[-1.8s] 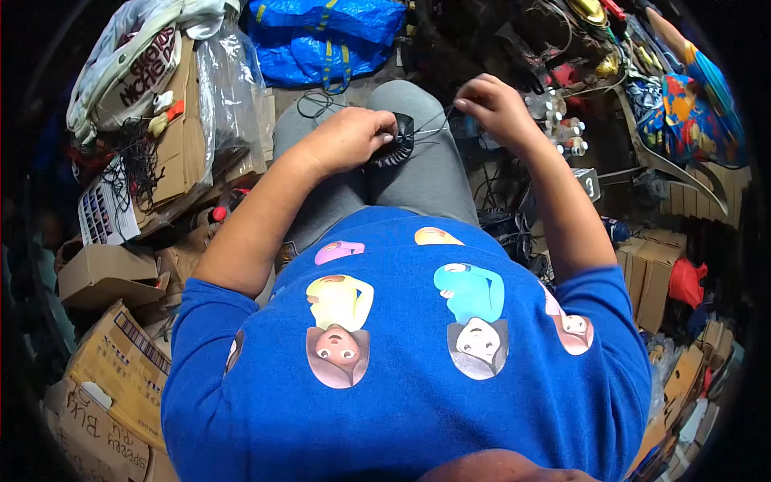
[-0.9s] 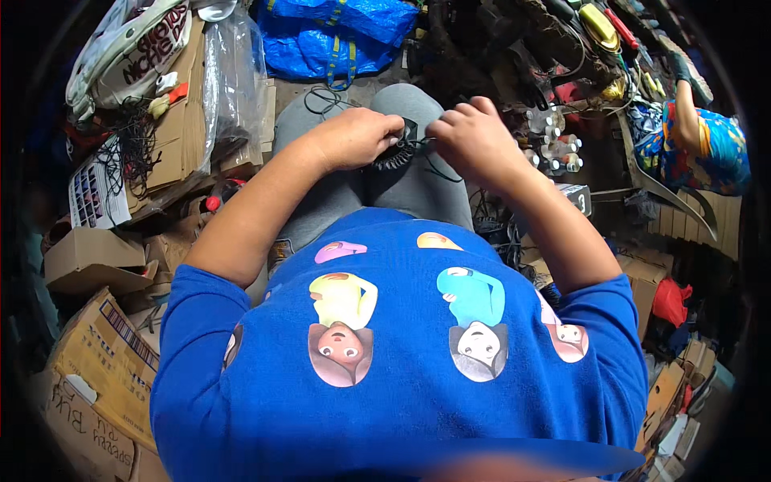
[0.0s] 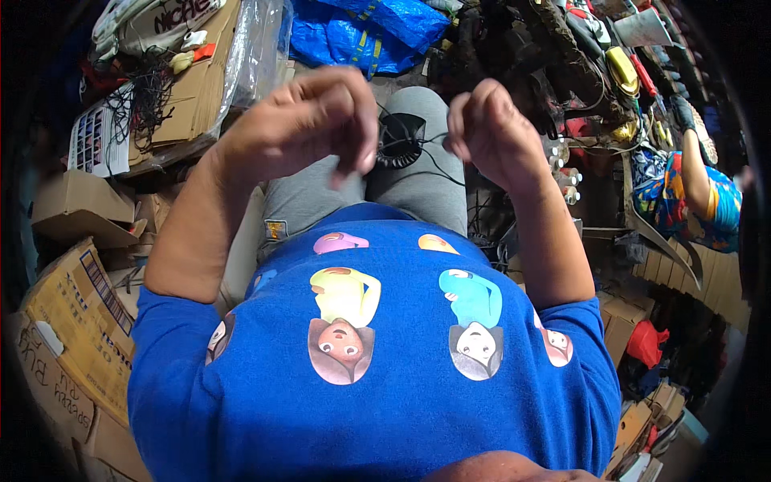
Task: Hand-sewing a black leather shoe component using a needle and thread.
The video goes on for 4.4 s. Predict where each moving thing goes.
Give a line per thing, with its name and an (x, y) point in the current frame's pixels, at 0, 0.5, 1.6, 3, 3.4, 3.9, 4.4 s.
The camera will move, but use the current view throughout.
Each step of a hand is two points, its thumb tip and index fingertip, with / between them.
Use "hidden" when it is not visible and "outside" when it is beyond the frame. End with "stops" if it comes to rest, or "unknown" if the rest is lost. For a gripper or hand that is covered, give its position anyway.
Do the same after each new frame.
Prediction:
black sewing thread: (434, 147) (438, 145) (437, 137) (446, 168) (452, 169) (442, 160) (443, 159)
steel sewing needle: hidden hidden hidden hidden hidden (437, 130) (455, 129)
left hand: (347, 109)/(363, 135) (102, 65)/(98, 65) (411, 138)/(416, 126) (405, 143)/(420, 136) (411, 141)/(418, 135) (413, 135)/(419, 122) (423, 140)/(425, 137)
right hand: (494, 100)/(476, 121) (591, 240)/(594, 232) (454, 136)/(450, 129) (444, 147)/(431, 143) (435, 145)/(430, 140) (445, 127)/(437, 124) (478, 141)/(468, 130)

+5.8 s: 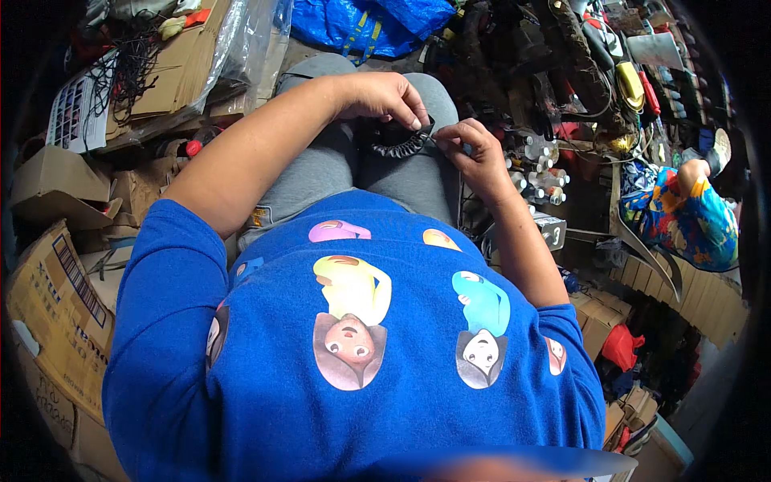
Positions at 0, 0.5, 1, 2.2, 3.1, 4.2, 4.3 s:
black sewing thread: (435, 140) (428, 148) (448, 162) (447, 135) (445, 148) stops
steel sewing needle: (443, 141) (428, 140) hidden (368, 90) hidden (397, 154) hidden
left hand: (419, 131)/(424, 128) (408, 133)/(422, 131) (406, 129)/(421, 126) (362, 102)/(371, 91) (378, 48)/(374, 63) (401, 168)/(398, 147) (396, 165)/(395, 143)
right hand: (444, 149)/(437, 136) (441, 155)/(431, 144) (444, 129)/(434, 125) (495, 103)/(488, 116) (503, 136)/(494, 147) (452, 168)/(467, 176) (466, 168)/(478, 179)

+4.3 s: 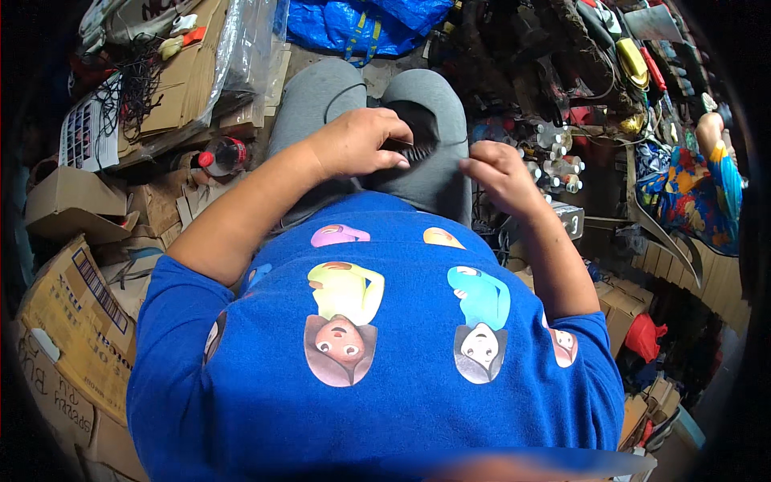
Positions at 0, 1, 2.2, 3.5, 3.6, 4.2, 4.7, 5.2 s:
black sewing thread: (452, 143) (329, 96) (437, 143) (447, 149) (446, 149) (425, 133) (429, 136) (433, 140)
steel sewing needle: hidden hidden hidden hidden hidden hidden (405, 136) (421, 134)
steel sewing needle: hidden (434, 102) (437, 139) (437, 126) (436, 126) hidden hidden hidden
left hand: (401, 163)/(399, 141) (401, 164)/(393, 143) (418, 125)/(428, 122) (419, 129)/(431, 123) (419, 129)/(431, 122) (386, 111)/(408, 103) (381, 134)/(396, 126) (396, 135)/(407, 128)
right hand: (471, 160)/(484, 171) (431, 116)/(435, 118) (456, 150)/(446, 135) (454, 135)/(442, 130) (454, 134)/(442, 130) (451, 151)/(441, 135) (456, 165)/(440, 143) (466, 147)/(442, 135)

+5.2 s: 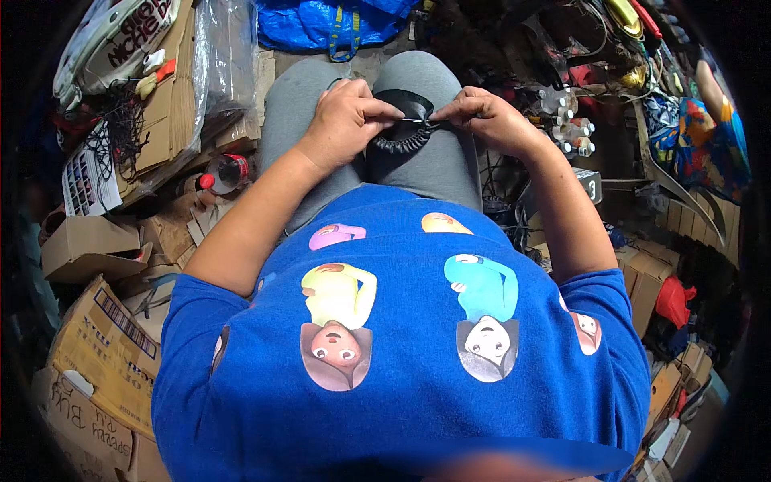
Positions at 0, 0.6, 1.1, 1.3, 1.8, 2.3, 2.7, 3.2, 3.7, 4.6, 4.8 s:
black sewing thread: (426, 124) (422, 122) (426, 123) (424, 123) (426, 124) (426, 123) (424, 123) (422, 124) (427, 124) (436, 119) (444, 129)
right hand: (463, 126)/(435, 118) (460, 140)/(435, 124) (460, 131)/(436, 119) (460, 138)/(436, 125) (464, 132)/(437, 120) (461, 125)/(434, 119) (450, 129)/(430, 118) (450, 134)/(431, 121) (447, 132)/(433, 117) (442, 123)/(447, 119) (471, 141)/(477, 140)

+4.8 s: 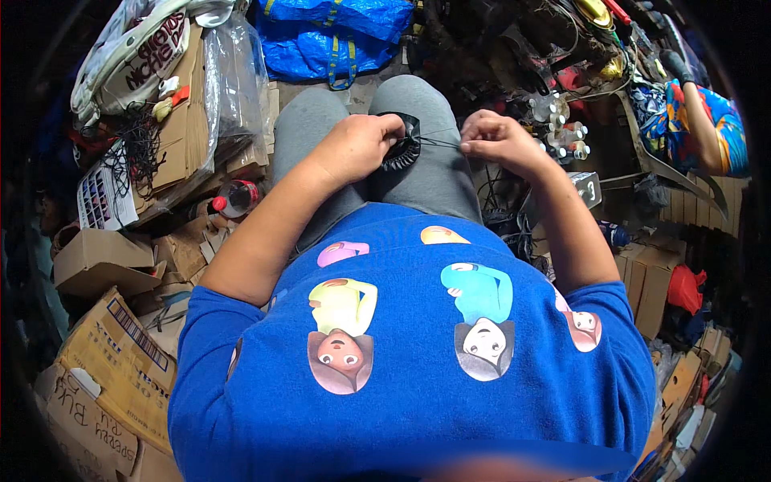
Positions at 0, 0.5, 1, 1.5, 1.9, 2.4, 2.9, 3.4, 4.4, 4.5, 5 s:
black leather shoe piece: (401, 142) (399, 142) (371, 148) (378, 142) (390, 142) (390, 150) (390, 150) (390, 150) (400, 159) stops
black sewing thread: (437, 142) (425, 133) (419, 132) (416, 122) (396, 147) (424, 151) (432, 135) (441, 145) (451, 123) (449, 126) (430, 147)
steel sewing needle: hidden hidden hidden hidden hidden hidden hidden hidden (494, 105) (507, 102) (473, 123)
left hand: (392, 139)/(398, 132) (392, 142)/(390, 136) (314, 167)/(324, 158) (350, 157)/(347, 152) (336, 164)/(348, 155) (310, 114)/(343, 125) (98, 190)/(93, 183) (356, 150)/(374, 128) (410, 142)/(413, 125) (412, 145)/(413, 132) (415, 147)/(419, 142)
right hand: (463, 150)/(469, 149) (447, 120)/(446, 111) (482, 125)/(482, 121) (400, 55)/(392, 62) (417, 135)/(429, 128) (463, 101)/(430, 111) (607, 137)/(606, 132) (461, 159)/(451, 130) (503, 110)/(497, 94) (514, 122)/(508, 109) (445, 142)/(435, 136)

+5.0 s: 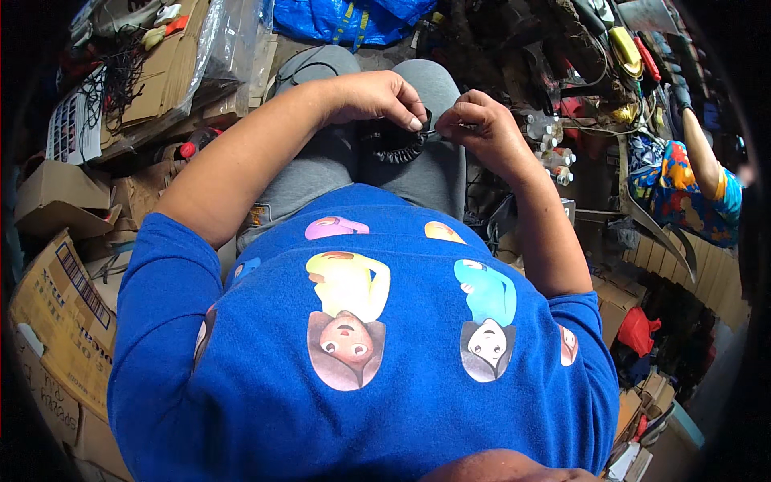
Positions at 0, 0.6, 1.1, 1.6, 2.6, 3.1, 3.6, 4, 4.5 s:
black leather shoe piece: (395, 140) (392, 142) (391, 146) (389, 139) (390, 127) (390, 127) (401, 129) (416, 124) (426, 121)
black sewing thread: (434, 135) (444, 126) (307, 66) (311, 72) (441, 139) (446, 142) (451, 146) (460, 164) (465, 143)
steel sewing needle: (482, 123) (426, 142) hidden hidden hidden hidden hidden hidden hidden
left hand: (420, 131)/(423, 128) (405, 137)/(421, 135) (395, 142)/(419, 139) (405, 129)/(412, 122) (354, 39)/(367, 66) (289, 60)/(291, 65) (370, 161)/(382, 141) (384, 158)/(397, 135) (403, 155)/(402, 136)
right hand: (450, 134)/(442, 125) (436, 155)/(433, 142) (450, 144)/(432, 139) (428, 143)/(427, 132) (495, 101)/(491, 126) (501, 141)/(490, 149) (421, 125)/(422, 107) (434, 132)/(449, 133) (457, 120)/(449, 127)

